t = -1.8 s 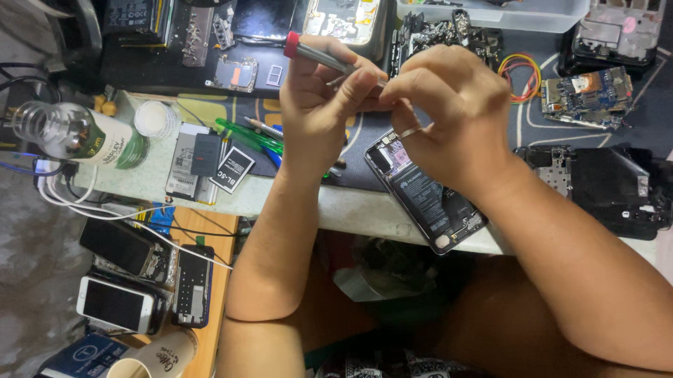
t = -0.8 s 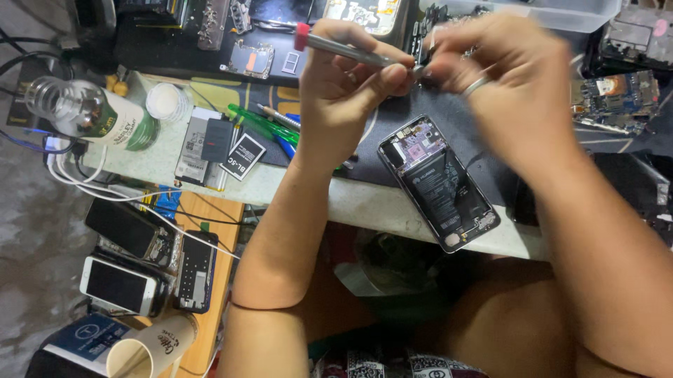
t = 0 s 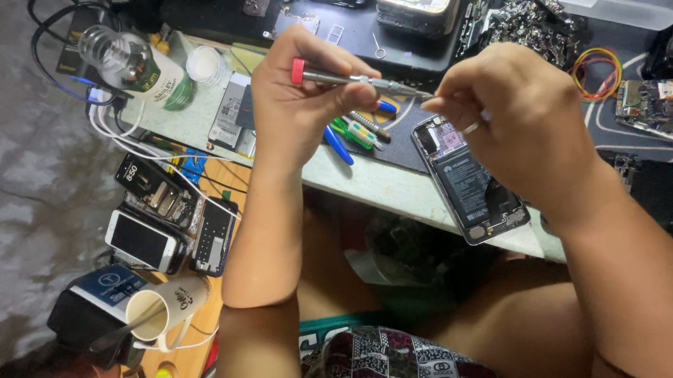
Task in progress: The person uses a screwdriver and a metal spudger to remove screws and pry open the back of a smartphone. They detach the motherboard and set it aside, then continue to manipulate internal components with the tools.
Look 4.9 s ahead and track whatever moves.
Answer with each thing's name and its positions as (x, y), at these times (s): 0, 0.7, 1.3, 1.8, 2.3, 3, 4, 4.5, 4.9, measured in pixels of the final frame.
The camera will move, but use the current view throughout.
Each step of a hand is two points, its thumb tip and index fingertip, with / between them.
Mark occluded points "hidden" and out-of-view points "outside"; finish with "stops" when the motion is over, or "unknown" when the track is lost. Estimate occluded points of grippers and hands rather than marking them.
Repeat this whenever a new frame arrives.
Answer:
red-capped metal screwdriver: (359, 82) (317, 174) (336, 157) (319, 140) stops
opened smartphone with exposed battery: (470, 180) (470, 180) (470, 180) (470, 180) (470, 180) (470, 180) (449, 175) stops
thin metal spudger: hidden hidden hidden hidden (415, 82) (498, 143) (369, 162) (374, 201) (374, 199)
left hand: (374, 88)/(342, 66) (319, 176)/(304, 170) (327, 162)/(343, 136) (334, 160)/(346, 130) (333, 159)/(346, 128) (377, 152)/(385, 138) (393, 158)/(385, 146) (390, 184)/(397, 170) (386, 184)/(399, 169)
right hand: (426, 104)/(449, 92) (531, 49)/(526, 45) (384, 144)/(391, 144) (384, 142)/(394, 136) (461, 75)/(469, 75) (519, 156)/(536, 150) (428, 197)/(429, 145) (434, 203)/(423, 141) (434, 202)/(423, 141)

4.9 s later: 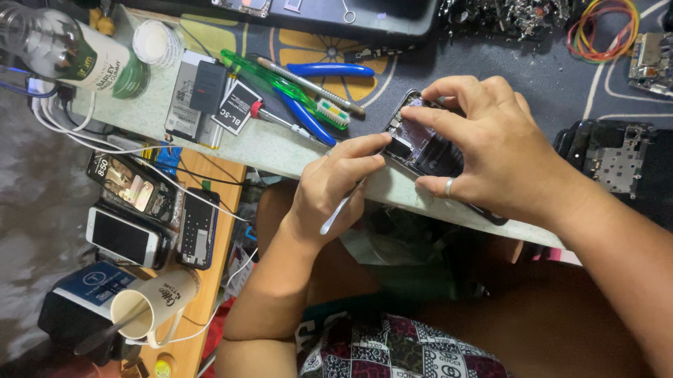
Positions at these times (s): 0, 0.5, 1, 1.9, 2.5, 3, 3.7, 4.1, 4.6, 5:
opened smartphone with exposed battery: (443, 158) (443, 159) (443, 160) (434, 166) (431, 166) (432, 166) (433, 167) (436, 163) (449, 168) (448, 166)
thin metal spudger: (352, 191) (377, 211) (375, 208) (377, 204) (340, 190) (390, 203) (339, 128) (343, 160) (403, 195) (410, 197)
left hand: (367, 170)/(377, 156) (389, 178)/(387, 167) (389, 175)/(386, 167) (393, 171)/(378, 184) (377, 157)/(358, 154) (395, 163)/(386, 163) (378, 120)/(362, 125) (379, 138)/(368, 135) (404, 165)/(403, 158) (414, 165)/(405, 168)
right hand: (425, 187)/(408, 116) (425, 188)/(410, 116) (416, 161)/(410, 114) (418, 121)/(405, 117) (411, 130)/(407, 126) (410, 126)/(407, 124) (404, 132)/(412, 120) (413, 127)/(416, 116) (421, 123)/(407, 98) (420, 121)/(407, 96)

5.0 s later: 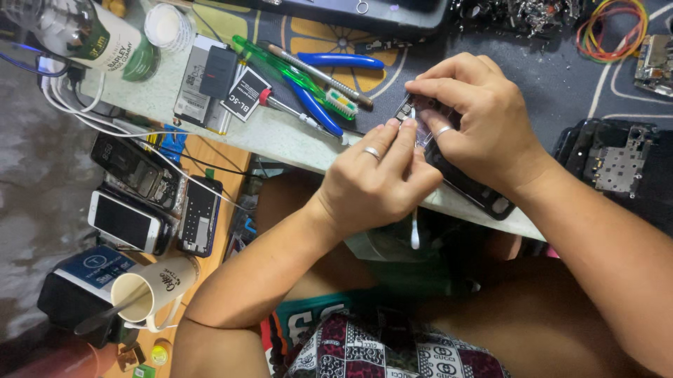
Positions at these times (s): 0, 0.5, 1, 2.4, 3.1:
opened smartphone with exposed battery: (453, 156) (451, 159) (425, 169) (421, 170) (418, 170)
left hand: (419, 155)/(410, 157) (413, 153)/(405, 159) (423, 154)/(415, 159) (429, 165)/(416, 162) (434, 171)/(423, 164)
right hand: (426, 114)/(414, 88) (422, 120)/(419, 85) (440, 117)/(448, 97) (441, 116)/(451, 100) (441, 117)/(454, 100)

